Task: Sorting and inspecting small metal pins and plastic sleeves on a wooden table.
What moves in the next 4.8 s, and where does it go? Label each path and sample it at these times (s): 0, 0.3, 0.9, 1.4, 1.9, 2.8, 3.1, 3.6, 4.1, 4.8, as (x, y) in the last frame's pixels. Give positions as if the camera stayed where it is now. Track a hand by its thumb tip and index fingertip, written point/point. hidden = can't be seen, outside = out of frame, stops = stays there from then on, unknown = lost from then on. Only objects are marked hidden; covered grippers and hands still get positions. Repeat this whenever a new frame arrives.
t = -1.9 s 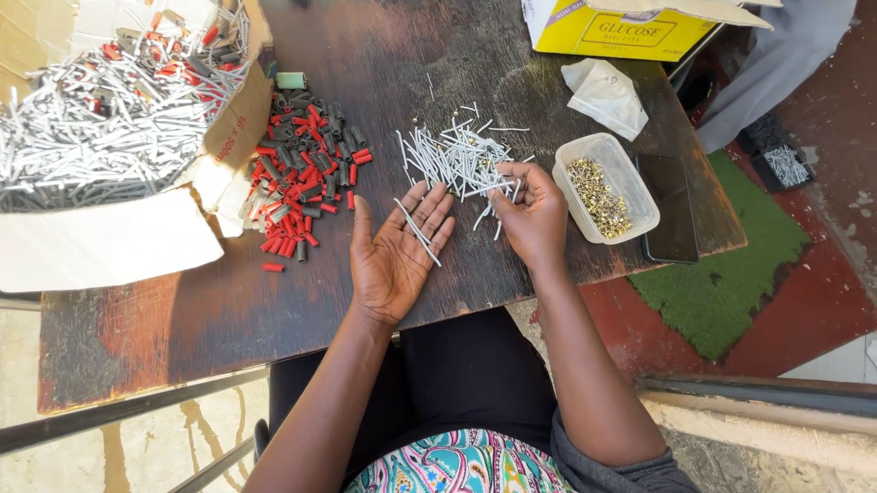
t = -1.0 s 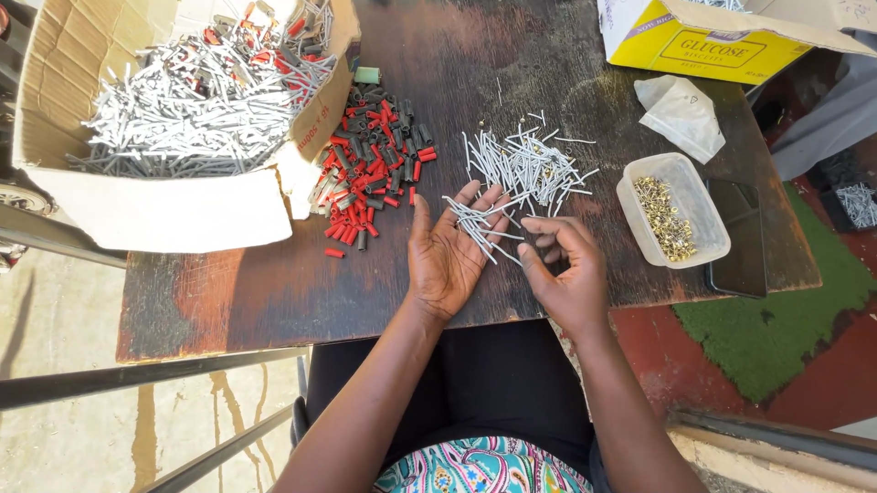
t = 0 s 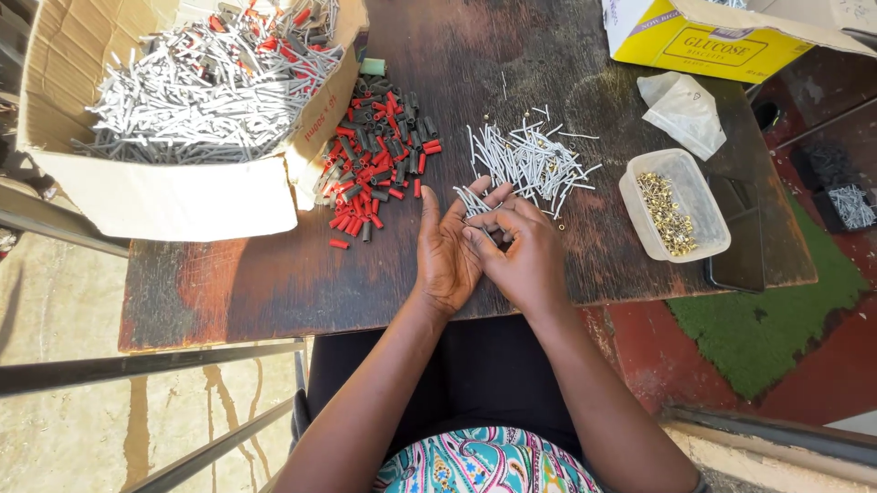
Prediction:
bunch of grey metal pins: (476, 208) (477, 211) (485, 222) (478, 229) (521, 229) (517, 239) (586, 261) outside hidden hidden
yellow Glucose biscuit box of pins: (713, 33) (713, 33) (713, 33) (713, 33) (713, 33) (713, 33) (713, 33) (713, 33) outside (584, 12)
left hand: (419, 189)/(489, 180) (422, 191)/(490, 182) (412, 193)/(486, 182) (428, 195)/(485, 188) (482, 199)/(539, 184) (508, 198)/(545, 229) (646, 258)/(625, 240) (575, 199)/(573, 199) (566, 209)/(568, 209) (540, 210)/(550, 196)
right hand: (467, 232)/(475, 222) (471, 232)/(478, 232) (646, 204)/(642, 203) (547, 227)/(557, 206) (575, 221)/(537, 210) (560, 221)/(505, 220) (560, 216)/(534, 197) outside (624, 9)/(633, 10) outside

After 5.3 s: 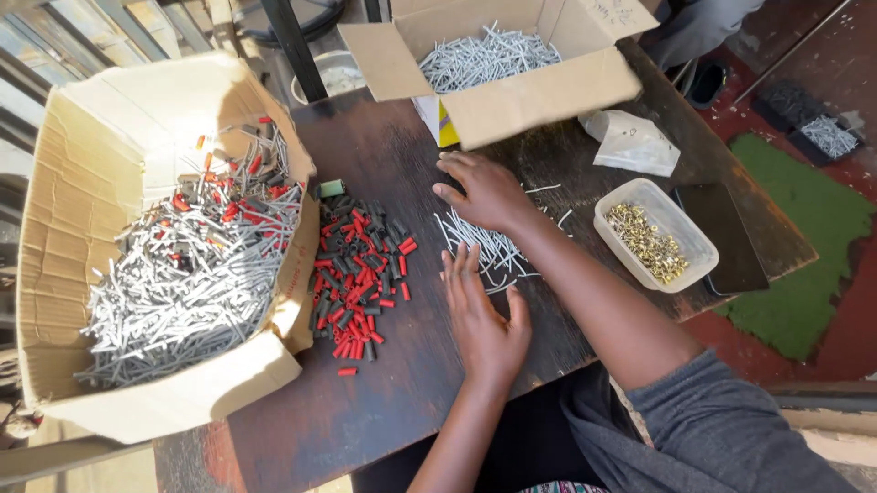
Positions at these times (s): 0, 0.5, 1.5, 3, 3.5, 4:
pile of grey metal pins: (489, 244) (508, 239) (507, 271) (504, 262) stops
small bundle of straight grey pins: hidden hidden hidden (478, 311) (420, 319) (426, 333)
left hand: (512, 293)/(479, 249) (489, 233)/(447, 196) (483, 287)/(482, 251) (490, 315)/(503, 320) (423, 320)/(439, 299) (430, 329)/(426, 318)
right hand: (438, 188)/(438, 168) (529, 201)/(531, 171) (530, 245)/(510, 233) (486, 316)/(486, 311) (491, 319)/(498, 282) (494, 296)/(493, 292)

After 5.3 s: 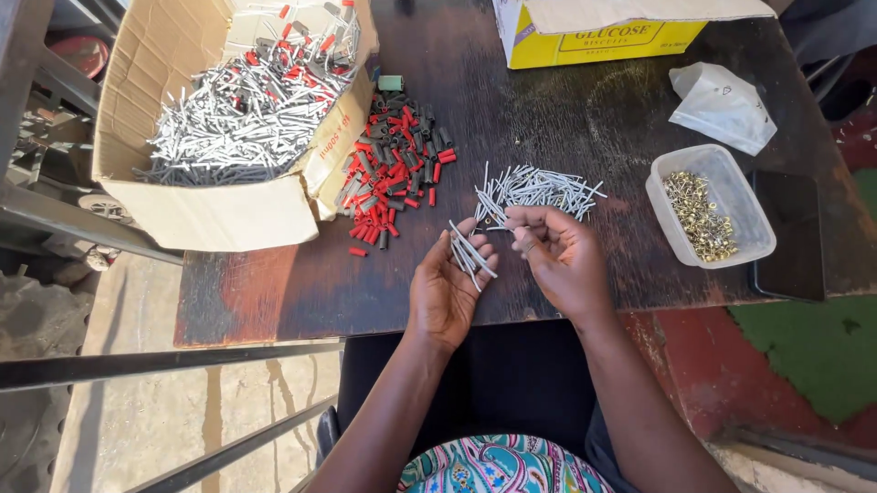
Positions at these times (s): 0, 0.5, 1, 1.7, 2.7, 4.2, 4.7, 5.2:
small bundle of straight grey pins: (467, 255) (445, 259) (446, 262) (448, 261) (434, 252) (442, 259) stops
left hand: (447, 234)/(476, 222) (426, 228)/(451, 224) (439, 233)/(462, 220) (437, 238)/(447, 225) (428, 236)/(443, 229) (424, 232)/(448, 221) stops
right hand: (516, 230)/(509, 214) (490, 213)/(493, 194) (498, 204)/(501, 199) (464, 236)/(450, 226) (471, 222)/(495, 204) (467, 221)/(468, 218) (447, 246)/(444, 227) (456, 248)/(448, 227)

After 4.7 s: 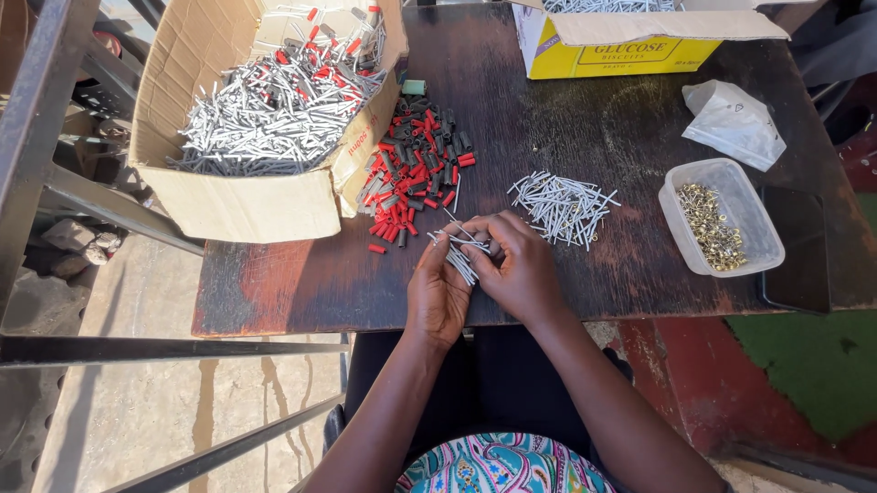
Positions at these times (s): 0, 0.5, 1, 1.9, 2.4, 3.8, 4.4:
small bundle of straight grey pins: (460, 260) (461, 260) (458, 262) (427, 258) (438, 255) (413, 277) (421, 282)
left hand: (444, 237)/(459, 223) (447, 235)/(461, 221) (449, 237)/(458, 229) (414, 234)/(425, 228) (424, 234)/(440, 219) (402, 251)/(415, 249) (410, 251)/(420, 251)
right hand: (466, 246)/(464, 228) (474, 248)/(468, 228) (486, 250)/(477, 236) (494, 239)/(503, 220) (483, 219)/(487, 222) (472, 224)/(468, 223) (541, 257)/(532, 247)

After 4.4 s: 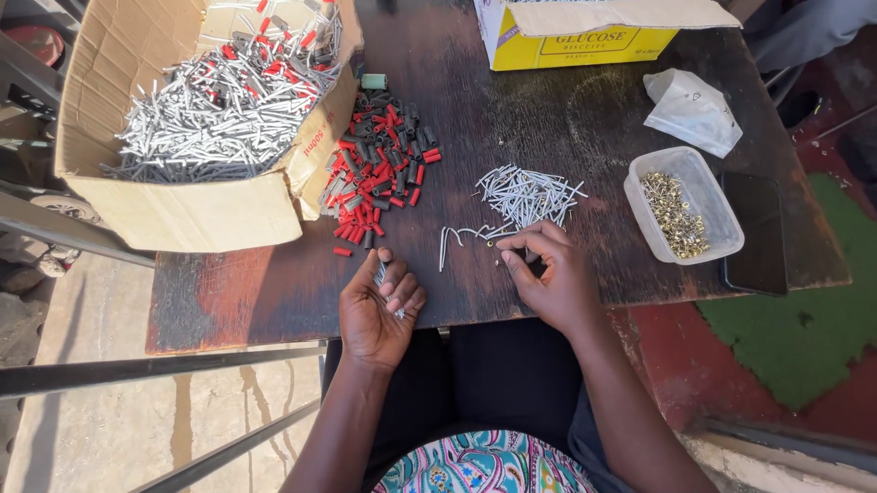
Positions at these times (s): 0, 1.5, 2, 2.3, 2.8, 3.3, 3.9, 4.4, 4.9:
right hand: (509, 254)/(500, 244) (514, 224)/(512, 222) (501, 234)/(502, 227) (551, 213)/(552, 209) (504, 239)/(503, 234) (511, 243)/(507, 236) (569, 242)/(572, 224) (572, 238)/(570, 230) (582, 232)/(584, 226)

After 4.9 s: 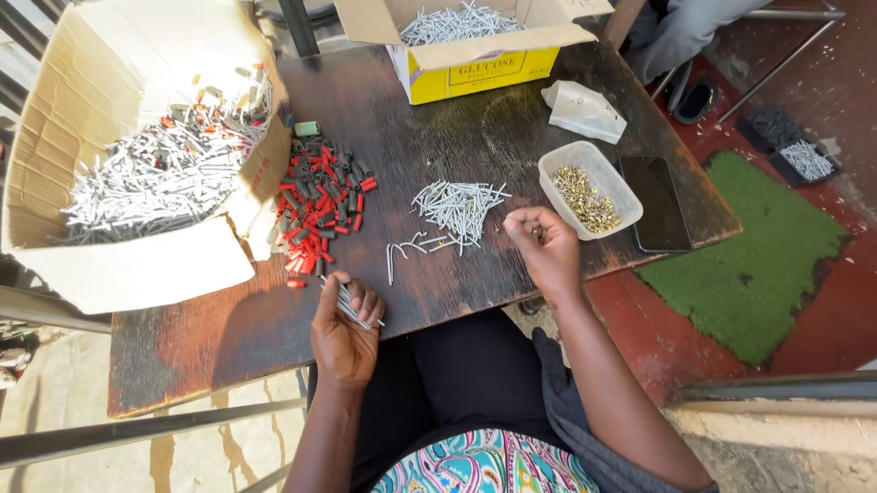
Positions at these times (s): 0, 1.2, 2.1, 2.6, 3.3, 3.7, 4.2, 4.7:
right hand: (508, 223)/(510, 218) (511, 215)/(510, 213) (478, 240)/(478, 231) (488, 235)/(487, 231) (471, 254)/(469, 243) (465, 252)/(466, 250) (461, 257)/(457, 249) (466, 259)/(463, 243)

